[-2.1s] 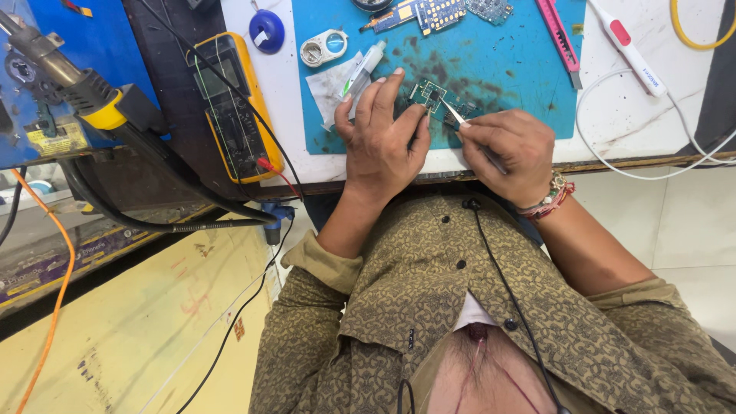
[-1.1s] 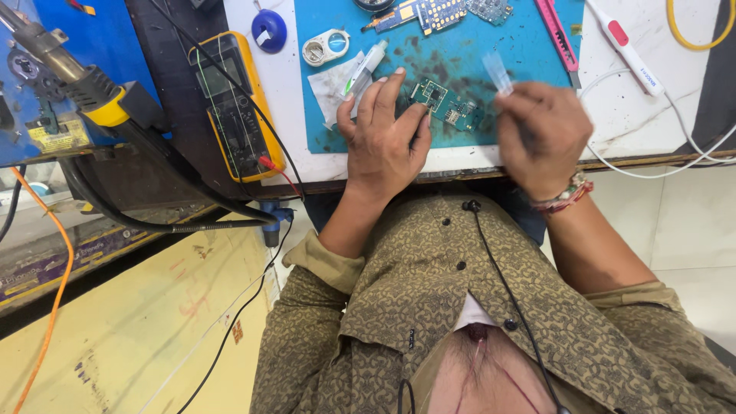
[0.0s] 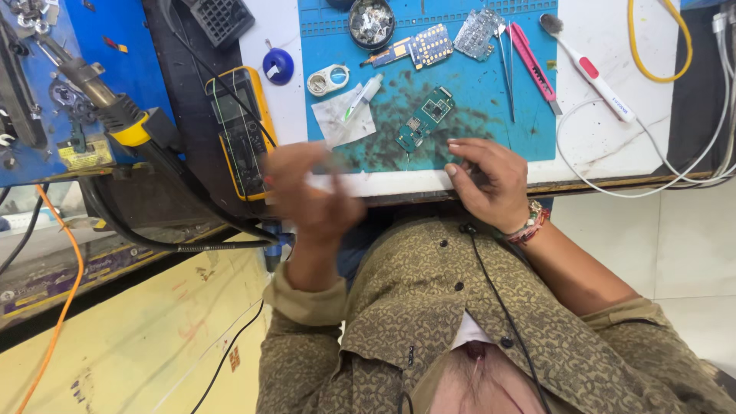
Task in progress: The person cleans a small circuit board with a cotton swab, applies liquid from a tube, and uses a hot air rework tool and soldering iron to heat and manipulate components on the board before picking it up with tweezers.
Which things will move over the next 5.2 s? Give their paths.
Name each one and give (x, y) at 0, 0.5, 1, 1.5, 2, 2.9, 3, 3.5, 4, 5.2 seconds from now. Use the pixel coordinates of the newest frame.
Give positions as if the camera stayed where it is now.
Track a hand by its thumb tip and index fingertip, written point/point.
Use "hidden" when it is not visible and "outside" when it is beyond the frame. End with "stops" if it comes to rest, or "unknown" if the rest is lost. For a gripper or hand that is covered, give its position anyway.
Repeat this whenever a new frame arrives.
dark-handled soldering iron: hidden outside (208, 14) (259, 52) (519, 122) (547, 155) (555, 151) (545, 172) (556, 174) (510, 160)
left hand: (332, 163)/(334, 162) outside outside (273, 41)/(256, 17) (484, 193)/(501, 177) (422, 144)/(411, 123) (424, 145)/(408, 121) (429, 147)/(412, 112) stops
right hand: (450, 165)/(452, 148) (443, 164)/(444, 156) (438, 168)/(441, 161) (445, 170)/(446, 155) (509, 126)/(520, 120) (535, 148)/(541, 140) (545, 141)/(548, 143) (533, 164)/(539, 159) (540, 158)/(544, 166) (480, 139)/(492, 138)

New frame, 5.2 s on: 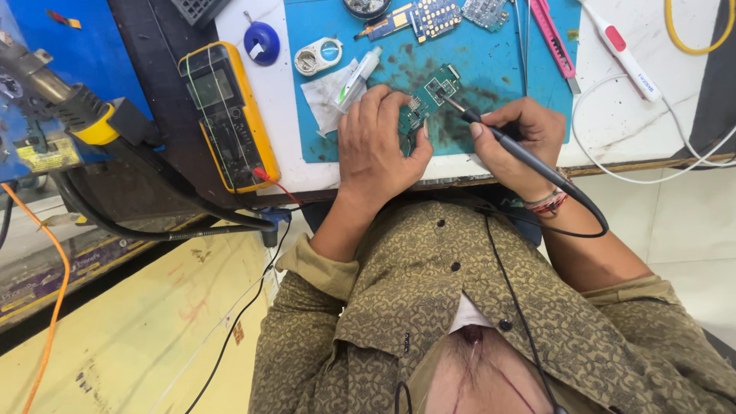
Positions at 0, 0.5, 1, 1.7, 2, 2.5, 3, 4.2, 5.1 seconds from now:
dark-handled soldering iron: (511, 146) (506, 147) (504, 149) (504, 149) (506, 150) (513, 147) (511, 138) (462, 123) (501, 144)
left hand: (423, 132)/(404, 97) (423, 132)/(404, 97) (423, 133)/(404, 95) (424, 132)/(405, 97) (424, 132)/(405, 97) (424, 133)/(406, 98) (423, 131)/(406, 94) (403, 129)/(402, 115) (417, 125)/(408, 101)
right hand: (479, 123)/(491, 122) (472, 128)/(487, 128) (469, 127)/(484, 126) (470, 126)/(485, 126) (475, 126)/(489, 126) (483, 120)/(498, 118) (478, 121)/(479, 103) (447, 130)/(447, 91) (466, 121)/(473, 112)

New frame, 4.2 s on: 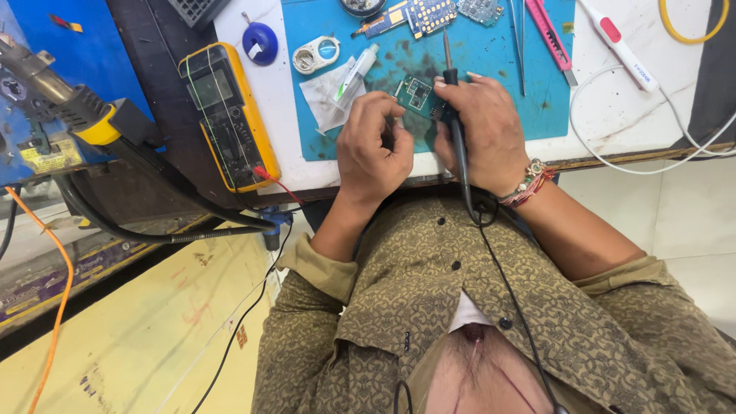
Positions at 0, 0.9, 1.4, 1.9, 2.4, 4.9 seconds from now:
dark-handled soldering iron: (455, 117) (495, 137) stops
left hand: (397, 125)/(395, 110) (411, 120)/(401, 97) stops
right hand: (441, 125)/(439, 85) (460, 115)/(467, 106) (454, 117)/(464, 113) stops

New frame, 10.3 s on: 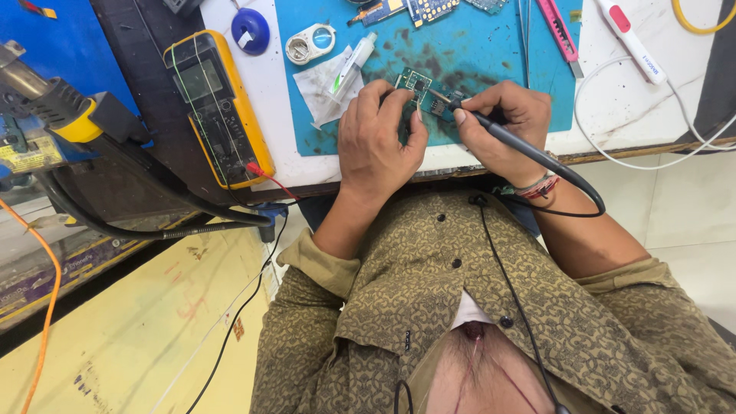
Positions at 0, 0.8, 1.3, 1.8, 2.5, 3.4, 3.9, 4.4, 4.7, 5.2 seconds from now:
small green circuit board: (430, 95) (429, 96) (430, 96) (430, 97) (430, 96) (413, 96) stops
dark-handled soldering iron: (503, 135) (502, 135) (502, 134) (502, 135) (507, 133) (500, 111) (500, 126) (507, 139) stops
left hand: (417, 117)/(409, 94) (417, 117)/(409, 94) (417, 118)/(409, 95) (417, 118)/(409, 95) (417, 117)/(407, 96) (442, 118)/(402, 72) (417, 130)/(403, 87) stops
right hand: (460, 110)/(470, 108) (459, 111)/(469, 109) (458, 111)/(469, 109) (458, 111)/(469, 109) (469, 106)/(476, 98) (477, 95)/(475, 55) (466, 98)/(476, 88) (461, 112)/(472, 113) stops

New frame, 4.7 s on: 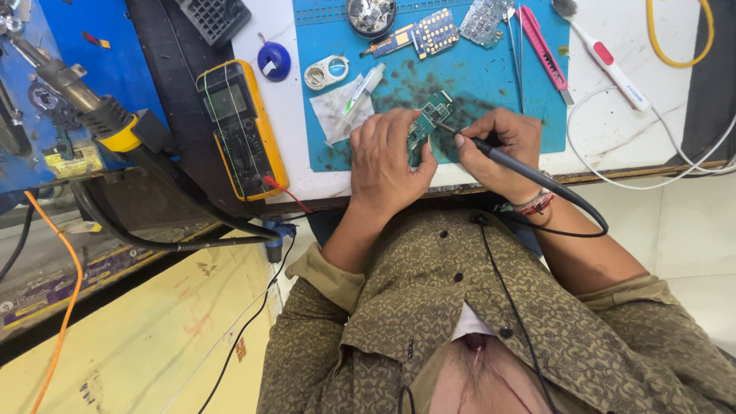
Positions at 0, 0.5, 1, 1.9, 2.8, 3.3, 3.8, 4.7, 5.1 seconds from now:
small green circuit board: (424, 121) (425, 120) (426, 120) (428, 120) (424, 126) (433, 134) (430, 130) stops
dark-handled soldering iron: (506, 161) (506, 160) (507, 160) (508, 160) (498, 123) hidden hidden outside outside
right hand: (461, 136)/(473, 136) (461, 135)/(472, 135) (462, 136)/(475, 136) (464, 135)/(475, 136) (426, 91)/(450, 82) unknown

